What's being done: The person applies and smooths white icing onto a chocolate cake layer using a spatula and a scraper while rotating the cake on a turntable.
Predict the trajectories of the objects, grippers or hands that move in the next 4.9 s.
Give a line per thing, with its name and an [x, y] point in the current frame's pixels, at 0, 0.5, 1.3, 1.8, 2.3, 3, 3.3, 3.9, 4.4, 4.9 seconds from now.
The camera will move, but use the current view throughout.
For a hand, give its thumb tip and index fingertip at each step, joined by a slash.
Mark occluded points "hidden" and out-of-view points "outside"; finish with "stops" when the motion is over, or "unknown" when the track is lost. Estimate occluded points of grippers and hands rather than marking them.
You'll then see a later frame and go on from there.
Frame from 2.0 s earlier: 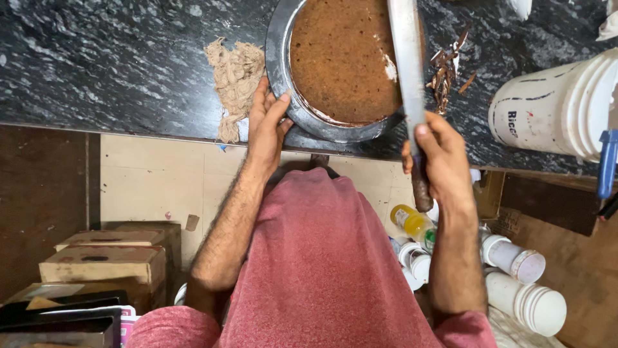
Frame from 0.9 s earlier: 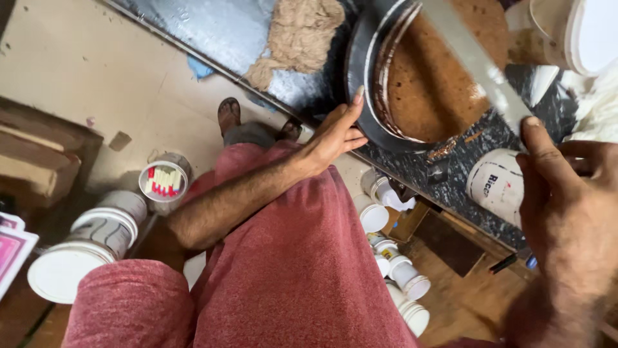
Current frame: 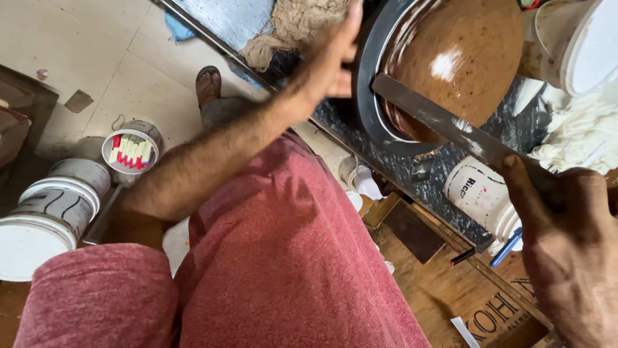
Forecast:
round layered chocolate cake: [457, 60] [455, 51] [424, 74] [428, 85] [395, 69] [399, 58] [411, 68] [432, 78] [424, 98] [446, 78]
grey cake turntable: [427, 73] [425, 64] [439, 89] [458, 109] [420, 91] [430, 87] [438, 91] [426, 85] [410, 93] [418, 82]
long knife with wooden handle: [468, 135] [474, 133] [449, 173] [452, 177] [430, 162] [402, 172] [400, 173] stops
left hand: [344, 18]/[356, 30] [349, 50]/[350, 41] [435, 81]/[423, 10] [474, 101]/[497, 31] [343, 115]/[340, 119] [339, 123]/[346, 87] [348, 129]/[354, 102] [361, 147]/[367, 132] [348, 29]/outside [337, 66]/[336, 27]
right hand: [548, 207]/[517, 160] [557, 219]/[530, 166] [423, 225]/[443, 211] [423, 212]/[435, 196] [410, 209]/[424, 191] [386, 227]/[399, 209] [407, 192]/[424, 182] [486, 90]/[481, 23] [412, 98]/[385, 82] [397, 116]/[374, 106]

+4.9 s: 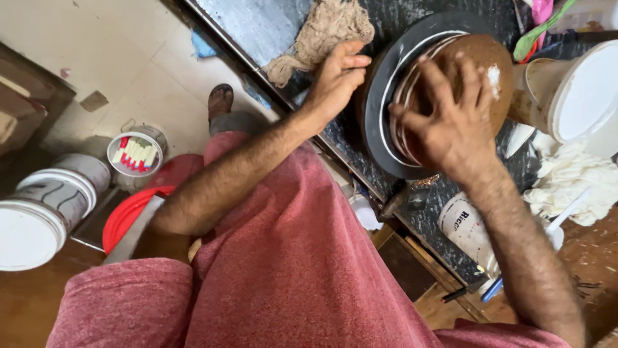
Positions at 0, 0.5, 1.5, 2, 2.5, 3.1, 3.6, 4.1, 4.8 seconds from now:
round layered chocolate cake: [459, 97] [455, 94] [449, 89] [457, 91] [468, 92] [462, 86] [438, 70] stops
grey cake turntable: [435, 97] [441, 93] [422, 79] [423, 83] [423, 77] [401, 75] stops
beige rag: [326, 34] [326, 34] [326, 34] [326, 34] [326, 34] [326, 34] [325, 9] outside [246, 4]
left hand: [359, 78]/[360, 43] [434, 66]/outside [444, 69]/[427, 16] [451, 58]/[438, 1] [460, 64]/[455, 10] [484, 160]/[515, 97] [325, 25]/outside outside outside
right hand: [414, 126]/[393, 115] [473, 171]/[513, 149] [498, 136]/[517, 130] [480, 145]/[503, 135] [497, 156]/[518, 140] [502, 175]/[525, 157] [520, 274]/[536, 221] [293, 33]/[306, 26] [235, 9]/outside

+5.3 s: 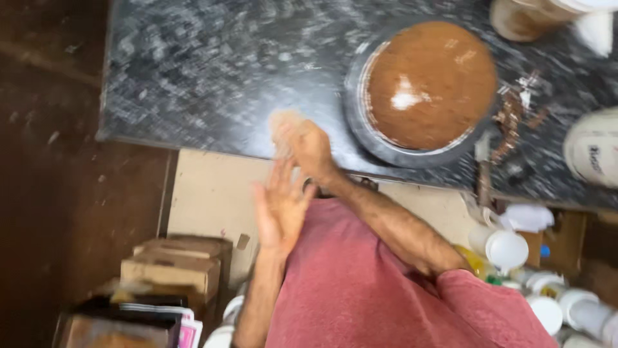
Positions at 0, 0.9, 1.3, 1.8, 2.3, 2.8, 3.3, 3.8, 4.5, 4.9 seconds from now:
round layered chocolate cake: [431, 86] [431, 86] [416, 102] [348, 102] [303, 95] [257, 68] stops
grey cake turntable: [420, 93] [420, 93] [377, 108] [346, 106] [319, 104] [276, 80] stops
long knife with wooden handle: [482, 150] [482, 150] [482, 150] [525, 135] [551, 146] [568, 158] [582, 174] [505, 148] [473, 111] [445, 72]
beige rag: [288, 130] [241, 130] [254, 140] stops
small black scraper: [517, 172] [471, 175] [562, 246] hidden hidden hidden hidden hidden hidden hidden
pile of cake trimmings: [512, 114] [512, 114] [512, 114] [512, 114] [512, 114] [512, 114] [512, 114] [475, 127] [414, 119] [414, 119]
left hand: [256, 187]/[281, 163] [251, 144]/[240, 136] [357, 136]/[360, 122] [308, 152]/[319, 135] [276, 147]/[279, 128] [415, 162]/[394, 133] [365, 186]/[354, 156] [323, 151]/[311, 117] [277, 196]/[272, 190] [264, 247]/[266, 241]
right hand: [281, 141]/[285, 132] [490, 183]/[531, 215] [574, 238]/[581, 246] [498, 197]/[521, 181] [525, 178]/[532, 166] [530, 198]/[539, 198] [540, 212]/[551, 201] [488, 191]/[491, 181] [486, 144]/[479, 134] [464, 100]/[460, 91]

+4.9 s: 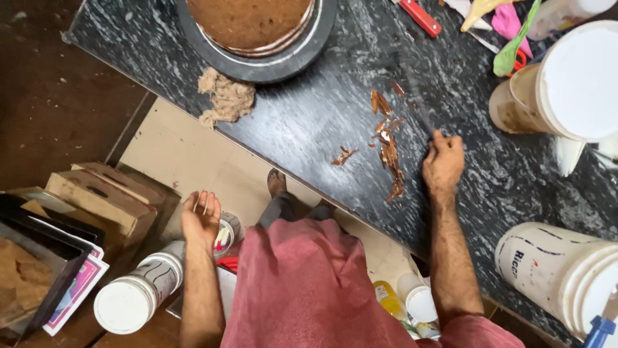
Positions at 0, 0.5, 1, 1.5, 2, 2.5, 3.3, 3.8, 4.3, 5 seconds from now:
long knife with wooden handle: [423, 108] [394, 139] [401, 147] [440, 131] [403, 161] [313, 192] [375, 182] [375, 73] [408, 47] [408, 47]
beige rag: [227, 97] [227, 97] [227, 97] [227, 97] [227, 97] [227, 97] [227, 97] [227, 97] [257, 107] [383, 181]
pile of cake trimmings: [387, 145] [389, 155] [403, 131] [354, 132] [354, 132] [302, 177] [223, 135] hidden hidden hidden
dark metal baking tray: hidden hidden hidden [240, 143] [213, 167] [270, 192] [199, 141] [174, 109] [174, 109] hidden
left hand: [191, 196]/[197, 192] [208, 151]/[211, 158] [233, 84]/[234, 91] [207, 103]/[210, 104] [212, 220]/[207, 223] [254, 245]/[247, 255] [196, 168]/[195, 173] [195, 127]/[190, 124] [251, 111]/[238, 92] [371, 185]/[382, 173]
right hand: [431, 144]/[431, 134] [416, 167]/[413, 156] [377, 188]/[386, 179] [424, 174]/[432, 162] [406, 211]/[408, 199] [340, 238]/[331, 222] [380, 244]/[371, 216] [382, 113]/[391, 91] [316, 192]/[335, 171] [389, 182]/[371, 167]

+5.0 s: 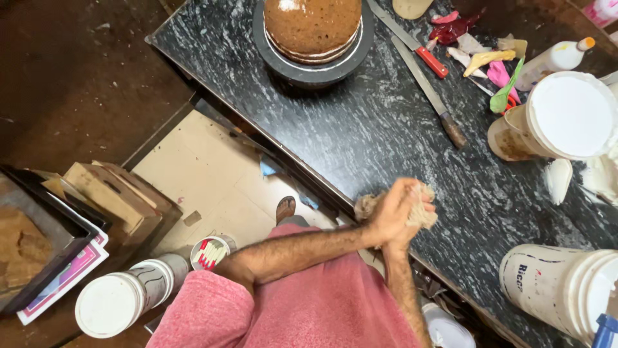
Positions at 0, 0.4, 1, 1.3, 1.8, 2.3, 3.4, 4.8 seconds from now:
round layered chocolate cake: [313, 21] [313, 21] [313, 21] [313, 21] [313, 21] [313, 21] [345, 75] [415, 143]
grey cake turntable: [313, 37] [313, 37] [313, 37] [313, 37] [313, 37] [313, 37] [349, 86] [405, 149]
beige rag: [410, 205] [436, 214] [442, 156] [454, 255] [442, 212] [422, 190] [459, 211] [447, 199]
icing spatula with blue handle: [606, 329] [606, 329] [606, 329] [606, 329] [606, 329] [606, 329] [606, 329] [434, 166]
left hand: [416, 195]/[423, 188] [440, 212]/[443, 184] [437, 176]/[432, 150] [435, 305]/[462, 228] [437, 191]/[443, 195] [417, 194]/[431, 198] [337, 147]/[326, 132] [365, 191]/[358, 165]
right hand: [426, 200]/[406, 187] [450, 239]/[440, 195] [447, 254]/[420, 216] [454, 233]/[437, 218] [428, 203]/[437, 196] [421, 201]/[439, 189] [436, 215]/[444, 205] [439, 213]/[439, 185]

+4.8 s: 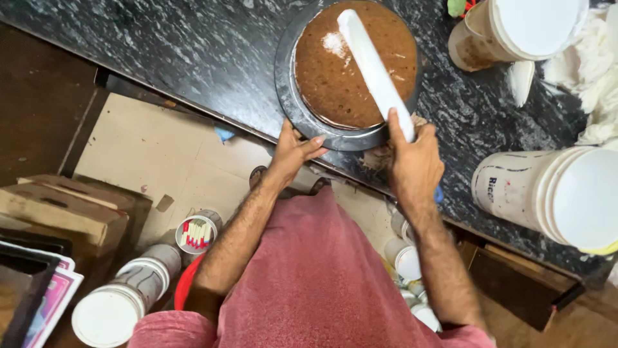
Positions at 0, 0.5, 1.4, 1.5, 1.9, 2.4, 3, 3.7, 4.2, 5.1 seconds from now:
round layered chocolate cake: [355, 64] [328, 49] [340, 56] [342, 56] [344, 57] [344, 58] [357, 52] [361, 57] stops
grey cake turntable: [348, 74] [324, 62] [336, 66] [337, 65] [339, 68] [337, 70] [350, 63] [353, 67] stops
beige rag: [386, 153] [386, 153] [386, 153] [386, 153] [386, 153] [386, 153] [386, 153] [407, 135] [410, 158] [371, 120]
icing spatula with blue handle: [381, 87] [345, 115] [346, 119] [347, 111] [361, 103] [337, 83] [375, 123] [427, 172] [397, 179] [409, 233]
left hand: [319, 139]/[304, 110] [316, 137]/[298, 109] [318, 138]/[304, 112] [319, 138]/[304, 113] [319, 138]/[303, 114] [322, 138]/[307, 119] [326, 149]/[318, 128] [383, 153]/[390, 116] [407, 167]/[404, 168] [415, 145]/[431, 123]
right hand: [400, 140]/[391, 110] [367, 190]/[360, 150] [367, 189]/[360, 152] [371, 184]/[367, 154] [371, 170]/[374, 138] [353, 141]/[352, 108] [388, 195]/[388, 167] [418, 205]/[408, 198] [392, 205]/[387, 201] [387, 280]/[390, 263]

